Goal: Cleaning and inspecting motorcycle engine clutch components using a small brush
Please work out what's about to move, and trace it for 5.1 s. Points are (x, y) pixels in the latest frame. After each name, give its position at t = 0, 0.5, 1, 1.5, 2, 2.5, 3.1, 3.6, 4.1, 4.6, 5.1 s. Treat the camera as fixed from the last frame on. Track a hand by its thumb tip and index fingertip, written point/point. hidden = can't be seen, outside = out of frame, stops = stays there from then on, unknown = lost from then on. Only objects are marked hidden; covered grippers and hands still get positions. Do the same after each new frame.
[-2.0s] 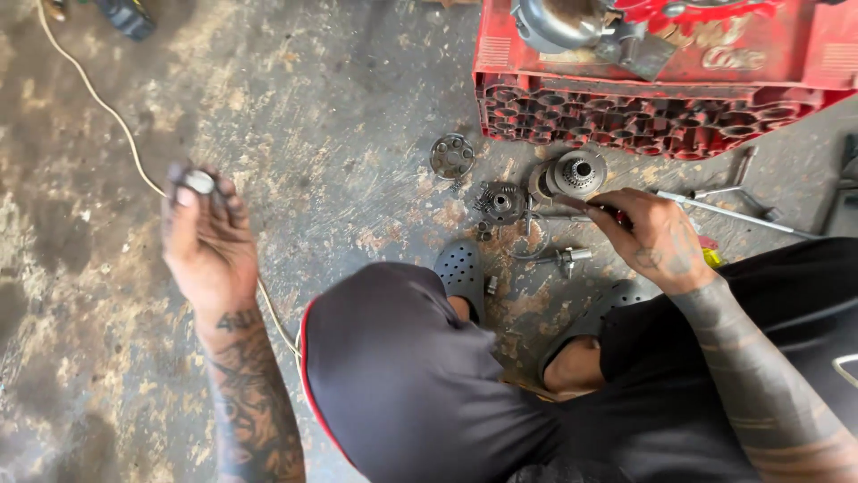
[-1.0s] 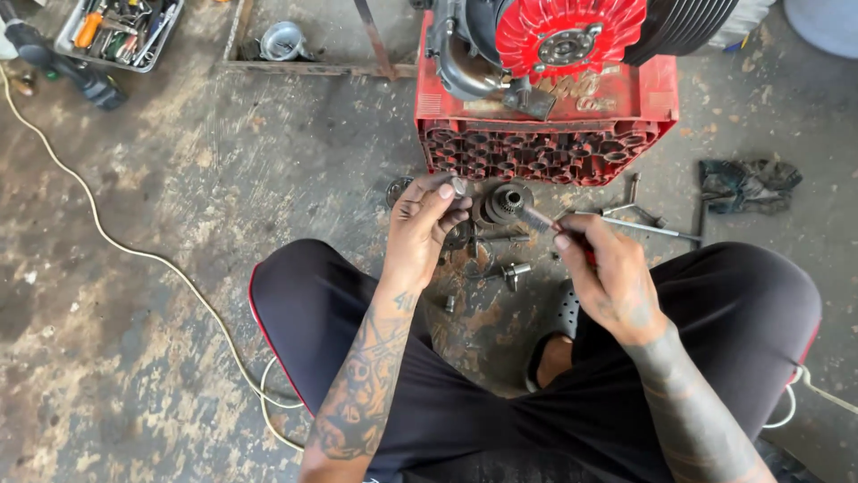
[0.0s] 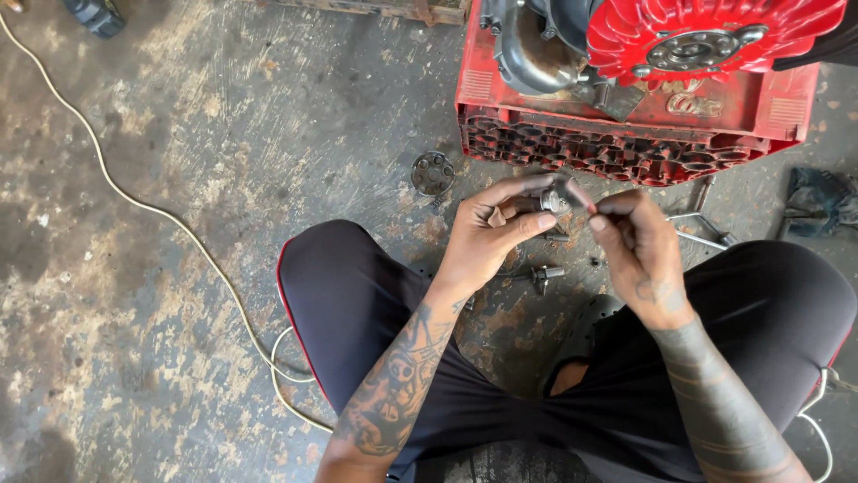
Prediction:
left hand: (554, 225)/(546, 180) (557, 227)/(554, 192) (545, 225)/(542, 206) (539, 222)/(536, 217) (532, 209)/(532, 208) (552, 232)/(539, 186) (544, 221)/(537, 194) (533, 209)/(533, 193) (521, 200)/(531, 196) (530, 209)/(534, 189) (551, 226)/(545, 199)

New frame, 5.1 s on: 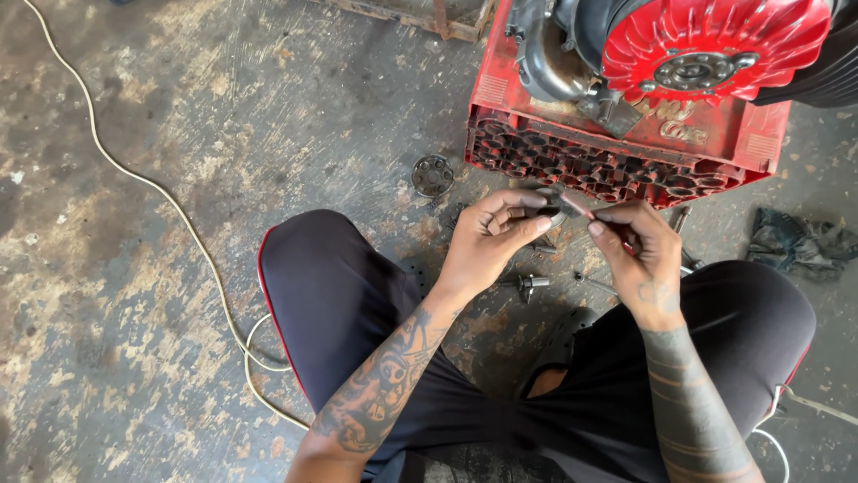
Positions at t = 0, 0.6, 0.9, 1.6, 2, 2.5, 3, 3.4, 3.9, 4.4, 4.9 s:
small round metal clutch part: (550, 209) (544, 216) (548, 209) (548, 219) (546, 225) (549, 226) stops
small red-handled brush: (594, 217) (584, 238) (591, 234) (588, 244) (585, 244) (592, 242) (589, 243) (592, 248) (592, 251) stops
left hand: (551, 227)/(547, 202) (545, 221)/(549, 205) (549, 220)/(543, 200) (551, 230)/(555, 210) (548, 232)/(555, 211) (555, 238)/(561, 208) (553, 237)/(559, 207) (552, 237)/(558, 208) (554, 247)/(562, 220) stops
right hand: (593, 228)/(596, 224) (577, 241)/(578, 236) (580, 232)/(576, 227) (585, 253)/(585, 240) (586, 246)/(580, 248) (585, 248)/(590, 240) (592, 248)/(579, 244) (590, 258)/(584, 240) (595, 255)/(594, 246) (596, 255)/(589, 245) (586, 270)/(588, 259)

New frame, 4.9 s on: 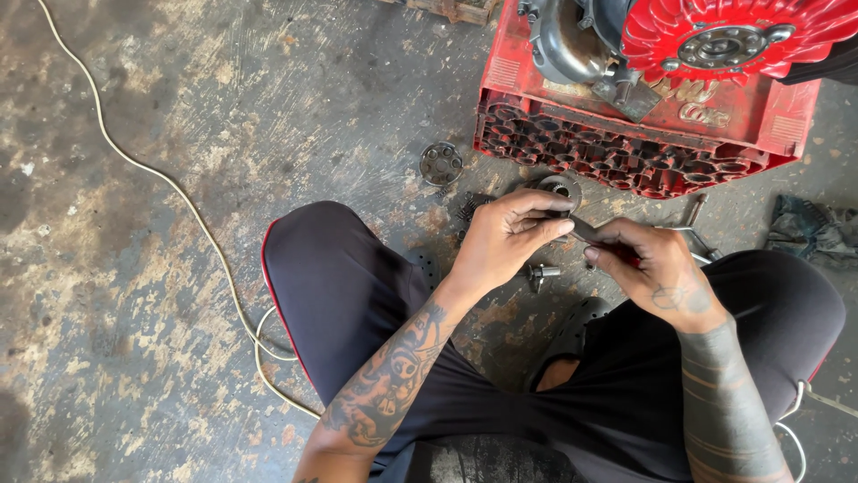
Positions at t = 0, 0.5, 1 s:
small red-handled brush: (603, 243) (608, 244) (614, 227)
right hand: (593, 258)/(596, 247) (611, 245)/(608, 267) (605, 235)/(605, 217)

